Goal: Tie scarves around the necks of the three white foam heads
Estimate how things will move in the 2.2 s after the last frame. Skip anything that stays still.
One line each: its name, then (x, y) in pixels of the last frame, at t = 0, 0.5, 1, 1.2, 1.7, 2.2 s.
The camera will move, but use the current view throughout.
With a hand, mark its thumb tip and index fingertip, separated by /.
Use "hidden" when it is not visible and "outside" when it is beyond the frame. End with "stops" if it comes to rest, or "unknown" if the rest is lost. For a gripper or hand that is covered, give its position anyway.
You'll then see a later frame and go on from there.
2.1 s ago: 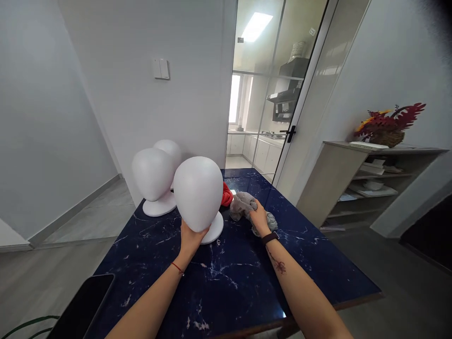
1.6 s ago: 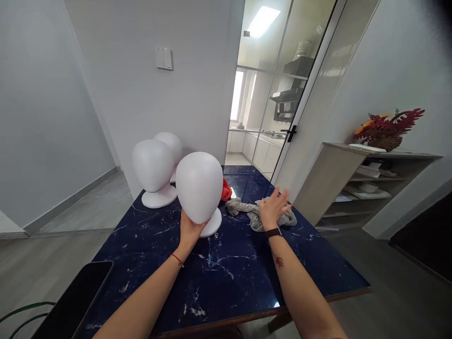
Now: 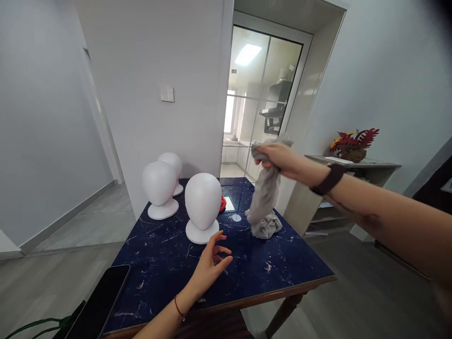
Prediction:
gray scarf: (264, 196) (218, 244) (221, 227) (228, 228) (240, 256) (213, 264)
left hand: (230, 256)/(224, 232) (195, 257)/(202, 254) (187, 247)/(186, 241) (195, 258)/(195, 254) (225, 268)/(229, 252) (206, 248)/(213, 242)
right hand: (255, 149)/(251, 155) (239, 258)/(225, 240) (255, 195)/(253, 197) (248, 199)/(249, 204) (236, 208)/(235, 215) (228, 305)/(220, 294)

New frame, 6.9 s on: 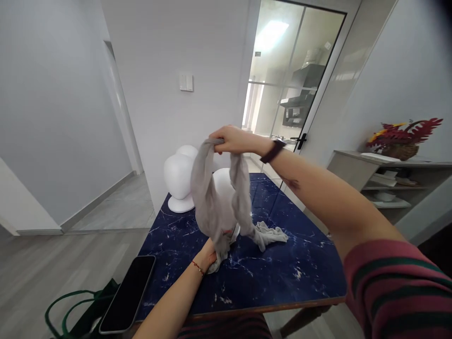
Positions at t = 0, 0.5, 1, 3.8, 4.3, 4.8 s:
gray scarf: (212, 202) (240, 229) (238, 235) (220, 253) (232, 265) (212, 213)
right hand: (213, 147)/(214, 152) (242, 180)/(246, 184) (271, 236)/(272, 235) (196, 249)/(193, 249) outside (218, 154)/(219, 154)

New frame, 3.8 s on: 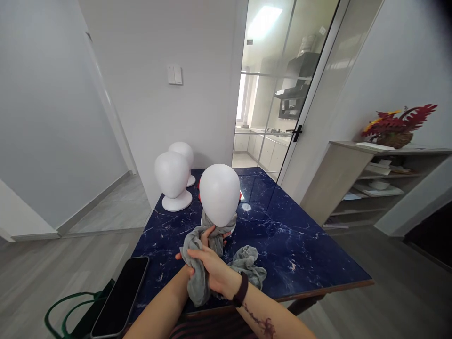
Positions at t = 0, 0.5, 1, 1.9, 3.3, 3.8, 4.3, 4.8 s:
gray scarf: (212, 252) (225, 263) (205, 212) (223, 237) (215, 248) (213, 239) (212, 243) (212, 239)
right hand: (187, 250)/(185, 250) outside (207, 151)/(209, 150) (253, 248)/(253, 250) (220, 254)/(216, 251) (206, 249)/(205, 250) (214, 266)/(208, 250) (230, 264)/(221, 244)

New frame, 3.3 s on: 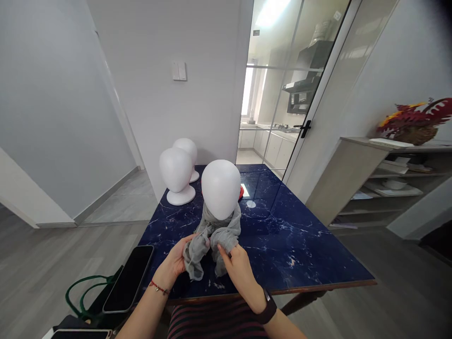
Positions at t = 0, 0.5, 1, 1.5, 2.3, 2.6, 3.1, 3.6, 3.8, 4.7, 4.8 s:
left hand: (201, 235)/(210, 232) (208, 245)/(212, 246) (192, 230)/(195, 234) (170, 216)/(173, 216) (200, 246)/(201, 244) (206, 229)/(204, 232) (202, 233)/(210, 220) (208, 225)/(205, 220) (207, 228)/(212, 219) (214, 235)/(218, 222) (215, 236)/(216, 220)
right hand: (218, 246)/(215, 243) (205, 241)/(205, 241) (213, 257)/(208, 242) (229, 256)/(221, 236) (221, 249)/(218, 242) (221, 245)/(222, 235) (218, 239)/(221, 236) unknown

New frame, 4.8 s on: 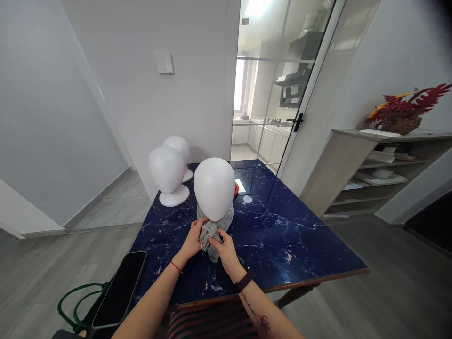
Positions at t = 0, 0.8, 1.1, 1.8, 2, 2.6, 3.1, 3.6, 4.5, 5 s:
left hand: (210, 237)/(211, 221) (206, 231)/(204, 217) (209, 231)/(200, 227) (204, 233)/(202, 234) (200, 235)/(199, 234) (201, 226)/(198, 228) (200, 231)/(198, 233) (206, 227)/(205, 230) (208, 234)/(205, 232) (197, 225)/(200, 213)
right hand: (209, 238)/(209, 234) (215, 232)/(212, 229) (216, 232)/(214, 229) (220, 230)/(216, 229) (221, 229)/(218, 228) (221, 227)/(218, 228) (225, 221)/(221, 221) (223, 230)/(222, 233) (222, 235)/(223, 237) (225, 233)/(228, 208)

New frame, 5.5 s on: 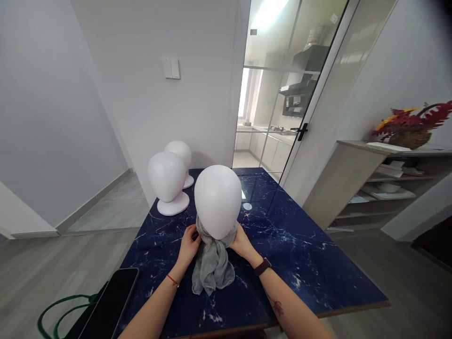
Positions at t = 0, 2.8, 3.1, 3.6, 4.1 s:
white foam head: (218, 205) (260, 160) stops
gray scarf: (213, 260) (254, 184) stops
left hand: (202, 234)/(202, 228) (209, 228)/(211, 226) (208, 228)/(211, 226) (209, 229)/(211, 227) (207, 233)/(208, 231)

